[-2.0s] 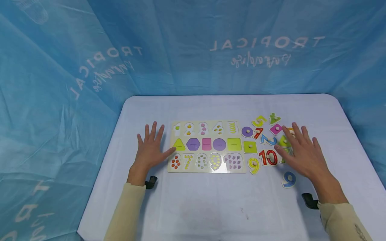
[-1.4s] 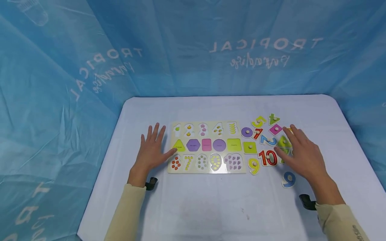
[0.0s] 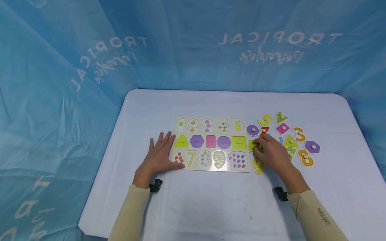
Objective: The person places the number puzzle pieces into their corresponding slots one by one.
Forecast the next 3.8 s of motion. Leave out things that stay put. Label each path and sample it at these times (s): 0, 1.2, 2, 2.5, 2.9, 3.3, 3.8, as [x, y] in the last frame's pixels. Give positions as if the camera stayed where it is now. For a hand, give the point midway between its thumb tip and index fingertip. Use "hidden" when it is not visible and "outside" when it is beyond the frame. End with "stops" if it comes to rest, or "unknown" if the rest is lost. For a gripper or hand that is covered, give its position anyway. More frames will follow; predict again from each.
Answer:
green square puzzle piece: [254, 146] [246, 141] [239, 142] stops
right hand: [255, 147] [249, 141] [238, 142] [237, 143] [240, 138] [246, 135] [253, 130]

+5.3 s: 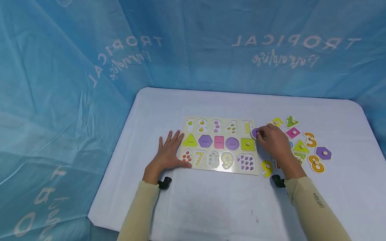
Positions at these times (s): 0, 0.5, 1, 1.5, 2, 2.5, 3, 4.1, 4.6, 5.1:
purple circle puzzle piece: [258, 133] [248, 135] [238, 139] [231, 142] stops
right hand: [259, 134] [249, 136] [239, 139] [232, 143] [232, 144] [232, 144] [233, 144] [252, 156] [263, 164] [267, 168]

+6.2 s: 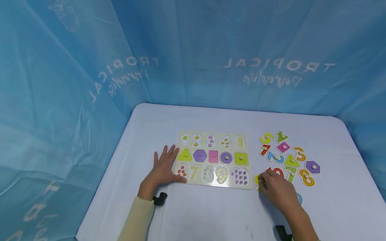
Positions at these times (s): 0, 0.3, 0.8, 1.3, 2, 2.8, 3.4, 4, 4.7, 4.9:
yellow number 9 puzzle piece: [259, 181] [258, 179] [239, 177] [223, 175] stops
right hand: [261, 182] [260, 180] [239, 176] [226, 174] [222, 174] [231, 173] [275, 179] [298, 194] [296, 205] [294, 205]

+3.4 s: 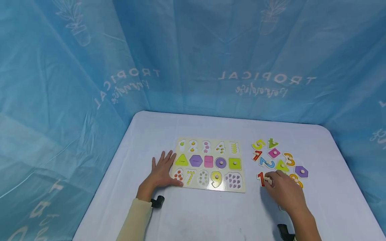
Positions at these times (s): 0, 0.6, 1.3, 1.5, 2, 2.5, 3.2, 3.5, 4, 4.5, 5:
blue number 6 puzzle piece: [286, 201] [286, 201] [286, 202] [284, 202] [283, 198] [271, 192] [252, 187] [237, 182] [216, 176] [198, 176] [188, 174]
right hand: [266, 181] [288, 195] [287, 206] [284, 207] [283, 205] [273, 197] [253, 189] [241, 184] [219, 178] [202, 177] [191, 175]

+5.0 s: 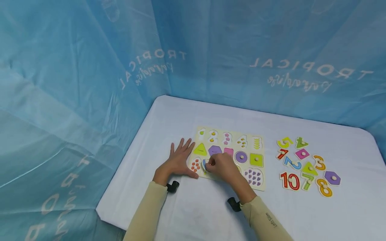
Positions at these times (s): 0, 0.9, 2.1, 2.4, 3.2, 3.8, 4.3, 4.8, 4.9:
blue number 6 puzzle piece: [206, 165] [196, 162] stops
right hand: [209, 166] [199, 164] [197, 166] [197, 166] [201, 161] [219, 156] [229, 157] [244, 160] [246, 161]

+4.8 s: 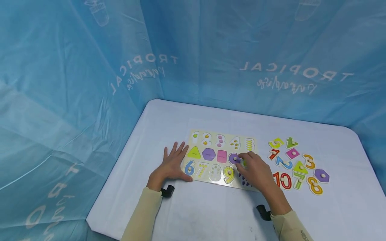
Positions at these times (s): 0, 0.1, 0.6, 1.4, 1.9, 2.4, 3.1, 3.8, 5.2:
red number 10 puzzle piece: [282, 181] [282, 181] [282, 180] [281, 180] [282, 179] [276, 177] [258, 175] [247, 176] [247, 177]
right hand: [238, 162] [240, 162] [258, 165] [283, 181] [281, 182] [276, 179] [258, 175] [248, 176] [249, 176]

